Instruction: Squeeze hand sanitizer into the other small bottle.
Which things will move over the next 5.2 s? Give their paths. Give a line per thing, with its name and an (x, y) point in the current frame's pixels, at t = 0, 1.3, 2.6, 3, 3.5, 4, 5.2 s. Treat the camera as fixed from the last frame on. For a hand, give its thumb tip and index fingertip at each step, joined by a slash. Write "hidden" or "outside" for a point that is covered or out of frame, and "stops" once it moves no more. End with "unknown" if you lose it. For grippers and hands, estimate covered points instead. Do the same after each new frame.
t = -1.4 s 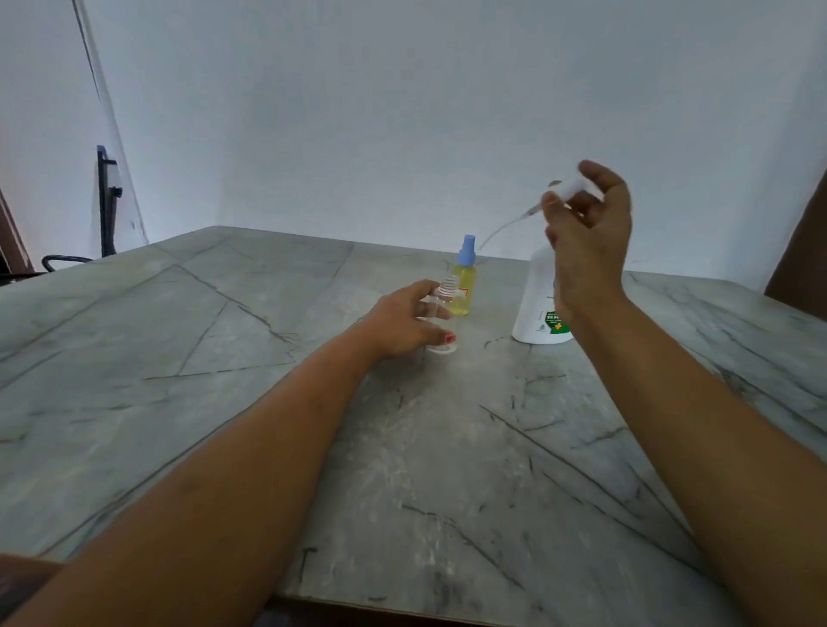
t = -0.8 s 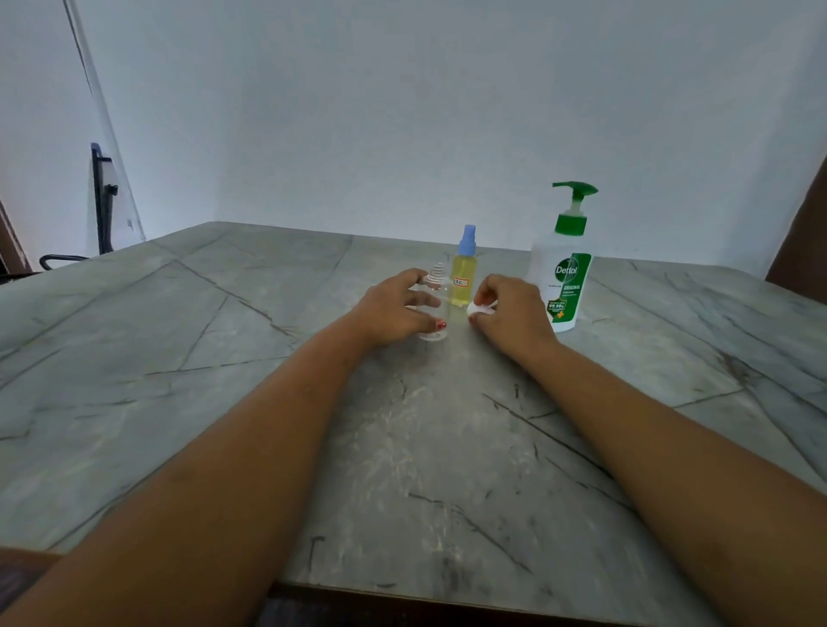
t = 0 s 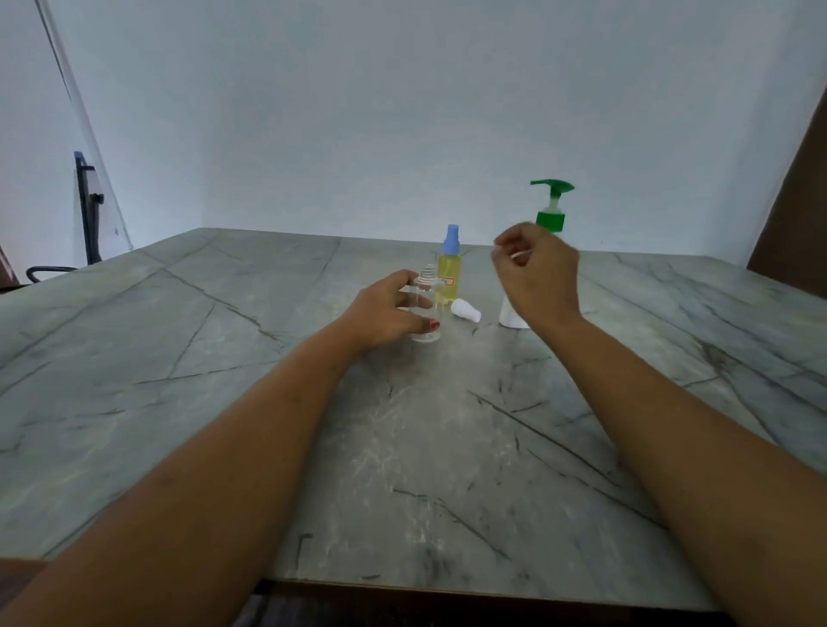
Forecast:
white sanitizer bottle with green pump: (530, 274) (529, 279) (520, 319) (532, 316) (529, 311) stops
left hand: (439, 325)/(428, 283) (455, 324)/(440, 276) (459, 315)/(438, 275) (459, 315)/(434, 290) (458, 313)/(432, 289) (456, 322)/(433, 291) (435, 338)/(438, 308)
right hand: (498, 249)/(497, 240) (492, 268)/(562, 173) (472, 329)/(450, 241) (478, 326)/(454, 245) (473, 322)/(447, 242) (469, 318)/(450, 246) (472, 320)/(447, 249)

